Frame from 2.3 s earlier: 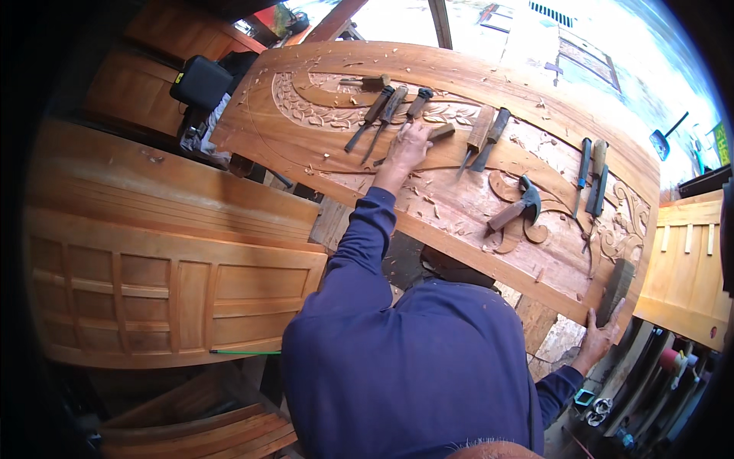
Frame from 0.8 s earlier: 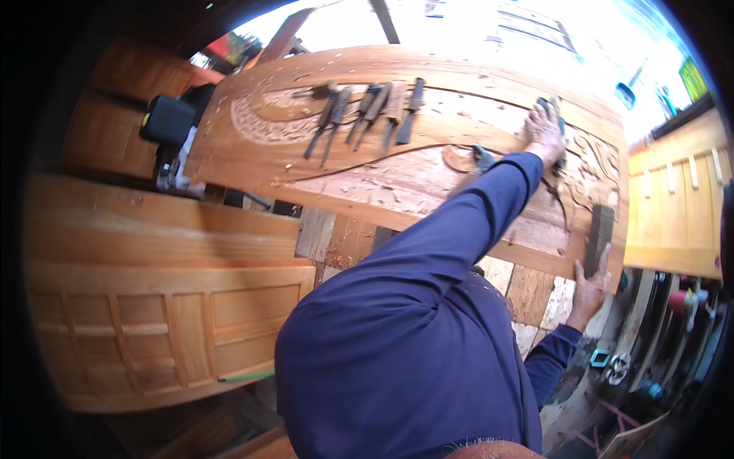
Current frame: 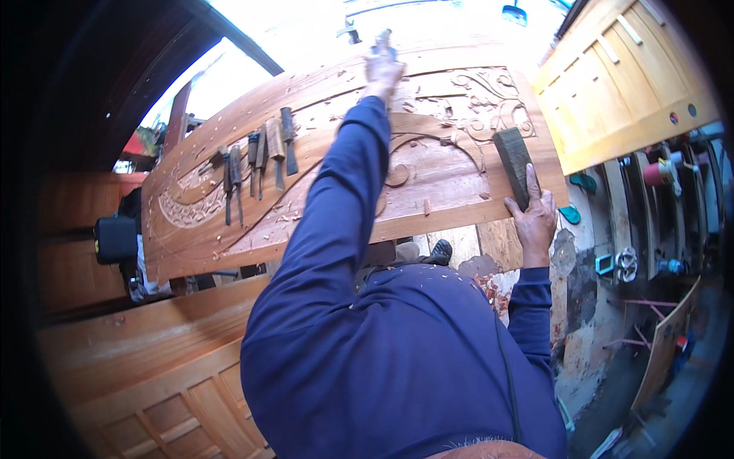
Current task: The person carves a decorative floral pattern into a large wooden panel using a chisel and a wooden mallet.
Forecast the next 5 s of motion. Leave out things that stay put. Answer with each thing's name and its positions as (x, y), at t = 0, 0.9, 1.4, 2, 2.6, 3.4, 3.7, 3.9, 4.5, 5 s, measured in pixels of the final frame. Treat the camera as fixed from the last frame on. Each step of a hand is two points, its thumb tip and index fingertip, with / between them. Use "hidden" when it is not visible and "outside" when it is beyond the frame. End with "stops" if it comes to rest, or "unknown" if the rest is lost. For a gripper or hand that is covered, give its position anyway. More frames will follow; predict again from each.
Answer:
dark wooden block mallet: (516, 166) (534, 157) (526, 144) (598, 152) (582, 237) (600, 171) (606, 178) (599, 183) (561, 142) (566, 148)
bunch of chisels with blue and wooden handles: (383, 48) (322, 100) (316, 113) stops
left hand: (413, 65)/(397, 35) (345, 119)/(326, 99) (376, 148)/(359, 134) (375, 147)/(359, 135) (498, 172)/(493, 141) (525, 151)/(514, 120) (552, 172)/(549, 143) (559, 199)/(561, 173) (387, 138)/(381, 128) (322, 131)/(319, 127)
right hand: (517, 204)/(538, 168) (526, 184)/(549, 157) (532, 175)/(557, 145) (594, 168)/(584, 164) (563, 243)/(559, 245) (581, 188)/(579, 183) (590, 195)/(590, 190) (586, 204)/(585, 196) (551, 167)/(545, 155) (559, 167)/(555, 153)

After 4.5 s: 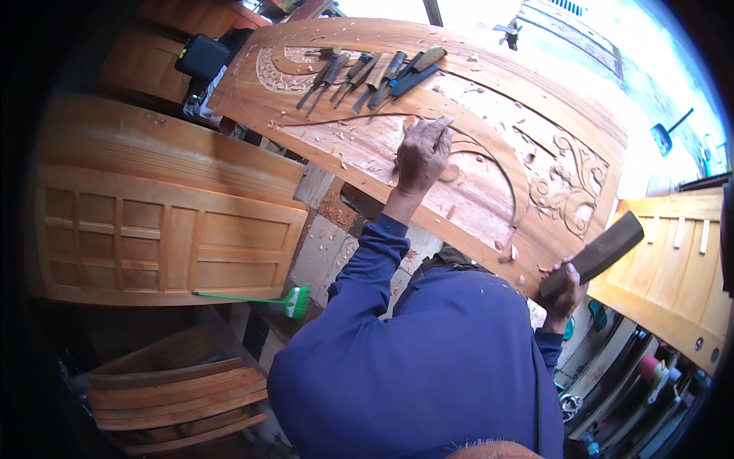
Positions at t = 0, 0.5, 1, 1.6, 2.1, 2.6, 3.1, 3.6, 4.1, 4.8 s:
dark wooden block mallet: (594, 256) (595, 264) (600, 273) (593, 267) (591, 266) (592, 259) (599, 305) (606, 336) (613, 336) (664, 330)
carving chisel with worn mushroomed wooden handle: (323, 53) (323, 53) (323, 53) (319, 45) (316, 39) (465, 68) (622, 173) (631, 183) stops
left hand: (448, 133)/(449, 121) (404, 90)/(405, 85) (452, 113)/(453, 107) (334, 50)/(336, 43) (318, 43)/(315, 36) (472, 75)/(471, 67) (626, 173)/(627, 163) (636, 179)/(636, 170) (638, 185)/(635, 178) (637, 187)/(631, 185)
right hand: (568, 268)/(574, 254) (575, 274)/(583, 260) (578, 278)/(589, 266) (576, 275)/(570, 270) (572, 269)/(567, 267) (570, 263)/(567, 261) (568, 308)/(571, 302) (577, 335)/(579, 331) (583, 336)/(587, 331) (634, 324)/(644, 319)

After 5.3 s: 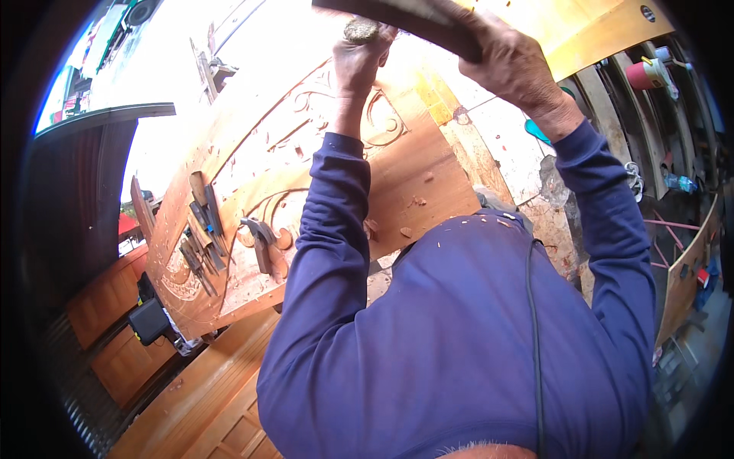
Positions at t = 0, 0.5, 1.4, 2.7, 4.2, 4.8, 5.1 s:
dark wooden block mallet: (407, 18) (527, 38) hidden (525, 82) outside outside outside
carving chisel with worn mushroomed wooden handle: (362, 37) (370, 31) (349, 34) (368, 38) (408, 30) (399, 43) (397, 45)
left hand: (387, 37)/(385, 43) (396, 26)/(390, 31) (367, 28)/(364, 30) (397, 25)/(384, 35) outside/(410, 5) (403, 13)/(393, 13) (400, 13)/(394, 16)
right hand: (467, 57)/outside (502, 59)/(511, 23) unknown

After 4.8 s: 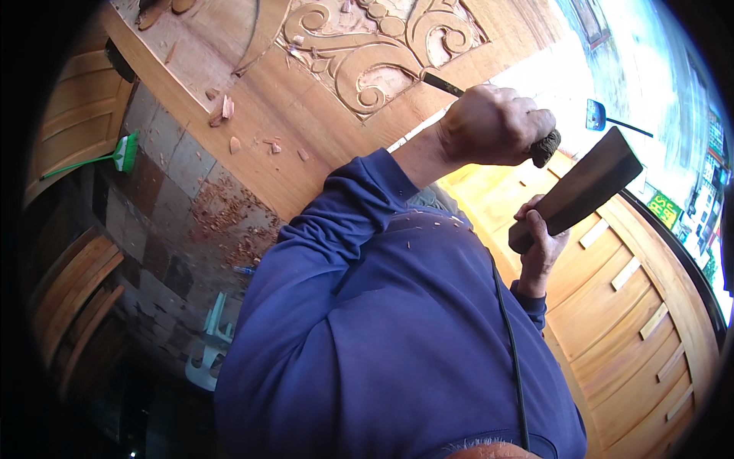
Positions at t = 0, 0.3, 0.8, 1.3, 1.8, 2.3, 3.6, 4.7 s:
dark wooden block mallet: (579, 188) (594, 193) (603, 194) (582, 156) (592, 143) (670, 226) (685, 264) (662, 216)
carving chisel with worn mushroomed wooden handle: (495, 117) (495, 117) (496, 116) (497, 102) (496, 101) (494, 95) (493, 92) (493, 81)
left hand: (536, 134)/(539, 125) (539, 135)/(536, 129) (542, 134)/(537, 129) (549, 112)/(543, 106) (548, 109)/(539, 104) (549, 102)/(534, 94) (541, 103)/(530, 96) (539, 87)/(518, 77)
right hand: (531, 213)/(540, 201) (543, 213)/(554, 200) (552, 209)/(566, 192) (530, 182)/(561, 164) (536, 175)/(567, 157) (620, 197)/(627, 175) (652, 221)/(659, 213) (597, 174)/(620, 160)

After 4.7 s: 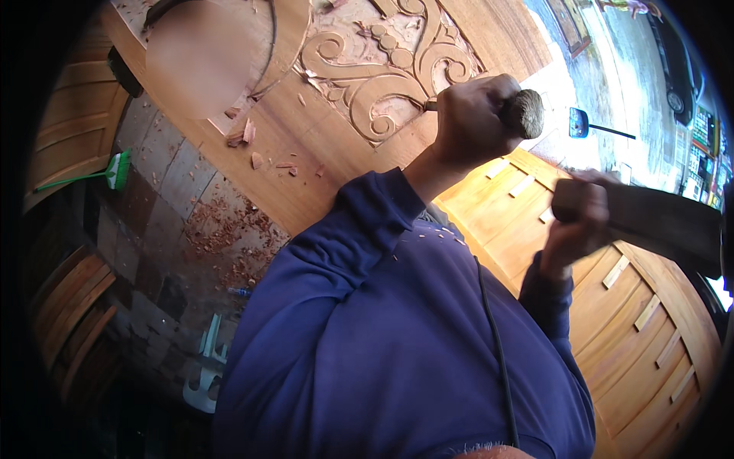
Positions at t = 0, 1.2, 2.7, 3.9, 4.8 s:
dark wooden block mallet: (642, 218) (464, 193) (438, 229) (511, 159) (586, 174)
carving chisel with worn mushroomed wooden handle: (493, 111) (346, 179) (295, 195) (377, 89) (388, 83)
left hand: (533, 116)/(515, 107) (381, 174)/(367, 120) (334, 194)/(307, 138) (423, 89)/(395, 81) (438, 95)/(413, 85)
right hand: (583, 187)/(603, 174) (450, 218)/(471, 199) (424, 252)/(442, 241) (488, 197)/(509, 172) (535, 201)/(574, 174)

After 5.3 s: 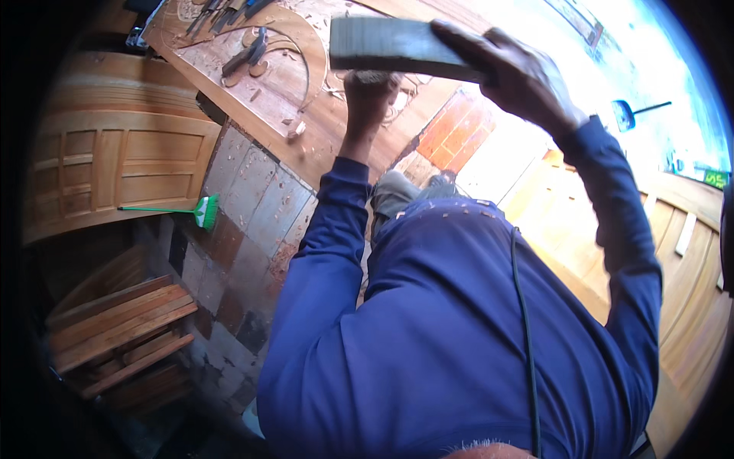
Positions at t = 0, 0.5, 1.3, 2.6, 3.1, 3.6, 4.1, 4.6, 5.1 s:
dark wooden block mallet: (404, 48) (525, 73) (572, 138) (540, 172) (547, 173) (572, 102) (362, 28) (507, 91) (609, 105)
carving chisel with worn mushroomed wooden handle: (370, 78) (373, 66) (399, 55) (356, 65) (352, 66) (348, 73) (371, 68) (365, 66) (380, 63)
left hand: (404, 65)/(393, 80) (395, 92)/(398, 66) (413, 69)/(411, 54) (380, 51)/(365, 41) (372, 43)/(361, 40) (367, 53)/(357, 55) (400, 68)/(395, 63) (385, 51)/(376, 59) (411, 59)/(401, 58)
right hand: (483, 66)/(448, 27) (509, 126)/(540, 79) (509, 149)/(554, 131) (500, 200)/(533, 182) (507, 200)/(542, 183) (511, 134)/(554, 106) (448, 67)/(396, 17) (491, 144)/(526, 97) (535, 94)/(567, 70)

